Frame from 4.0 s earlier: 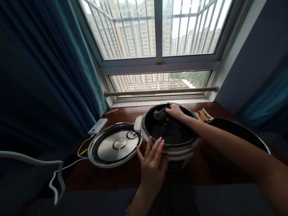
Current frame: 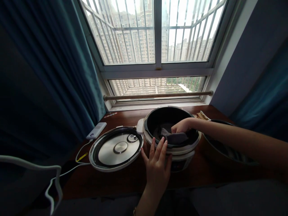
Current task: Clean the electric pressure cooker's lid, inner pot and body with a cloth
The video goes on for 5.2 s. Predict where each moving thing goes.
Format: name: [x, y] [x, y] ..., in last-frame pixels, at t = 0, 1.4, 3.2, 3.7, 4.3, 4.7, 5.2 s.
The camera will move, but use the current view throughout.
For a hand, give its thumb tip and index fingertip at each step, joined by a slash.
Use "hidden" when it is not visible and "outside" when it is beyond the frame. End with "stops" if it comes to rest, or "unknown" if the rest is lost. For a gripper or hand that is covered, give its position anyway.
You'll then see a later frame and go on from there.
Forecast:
gray and yellow cloth: [174, 137] [149, 125] [202, 127] [200, 123] [197, 119] [193, 130] [195, 140]
right hand: [175, 141]/[179, 143] [149, 134]/[151, 137] [200, 126]/[197, 124] unknown

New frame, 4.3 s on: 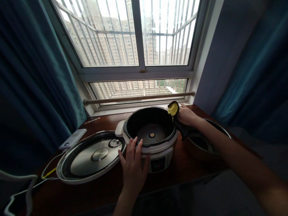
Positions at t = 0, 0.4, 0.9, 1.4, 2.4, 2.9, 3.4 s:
gray and yellow cloth: [176, 117] [171, 128] [170, 137] [146, 155] [170, 150] [176, 140] [182, 132]
right hand: [175, 116]/[173, 115] [181, 127]/[176, 125] [186, 136]/[179, 132] [150, 164]/[142, 153] [180, 145]/[174, 138] unknown

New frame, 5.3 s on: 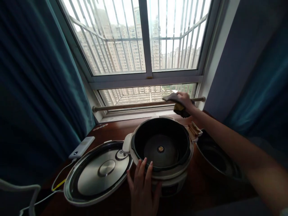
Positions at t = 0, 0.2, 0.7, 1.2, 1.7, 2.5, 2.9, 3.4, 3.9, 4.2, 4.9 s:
gray and yellow cloth: [176, 103] [151, 123] [169, 115] [132, 135] [126, 143] [124, 158] [123, 149] [146, 121] [164, 121] [175, 137] [155, 160]
right hand: [168, 101]/[166, 103] [159, 116]/[155, 118] [171, 108]/[169, 110] [130, 140]/[131, 141] [128, 142]/[124, 143] [133, 152]/[127, 153] [133, 138]/[132, 138] [156, 120]/[156, 121] [174, 124]/[172, 125] [185, 133]/[184, 136] [173, 166]/[169, 168]

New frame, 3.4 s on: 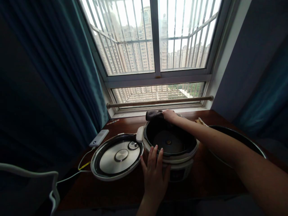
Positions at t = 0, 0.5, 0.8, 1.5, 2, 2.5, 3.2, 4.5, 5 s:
gray and yellow cloth: [155, 116] [171, 116] [182, 130] [165, 146] [157, 146] [155, 145] [169, 152] [156, 138] [184, 153]
left hand: [164, 164]/[163, 151] [165, 163]/[163, 150] [165, 163]/[163, 150] [165, 165]/[160, 149] [156, 158]/[157, 141] [154, 143]/[155, 139] [166, 154]/[170, 152] [155, 135]/[154, 137] [181, 146]/[178, 151]
right hand: [165, 115]/[164, 116] [182, 119]/[180, 120] [191, 126]/[190, 129] [181, 152]/[177, 153] [161, 160]/[157, 152] [196, 150]/[190, 143] stops

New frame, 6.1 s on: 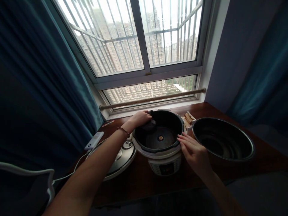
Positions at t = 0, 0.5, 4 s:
gray and yellow cloth: [149, 123] [150, 144] [153, 129]
left hand: [147, 119]/[149, 121] [150, 138]/[149, 140] [150, 149]/[150, 145]
right hand: [182, 144]/[177, 139] [182, 145]/[176, 139] [152, 129]/[151, 129]

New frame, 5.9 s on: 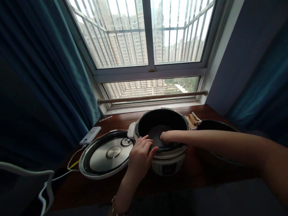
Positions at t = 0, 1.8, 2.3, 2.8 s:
gray and yellow cloth: [157, 136] hidden [209, 97] hidden
black-lined inner pot: [221, 141] outside [169, 101] [163, 118]
left hand: [156, 147]/[155, 145] [242, 125]/[232, 137] [135, 99]/[130, 110] [138, 117]/[134, 124]

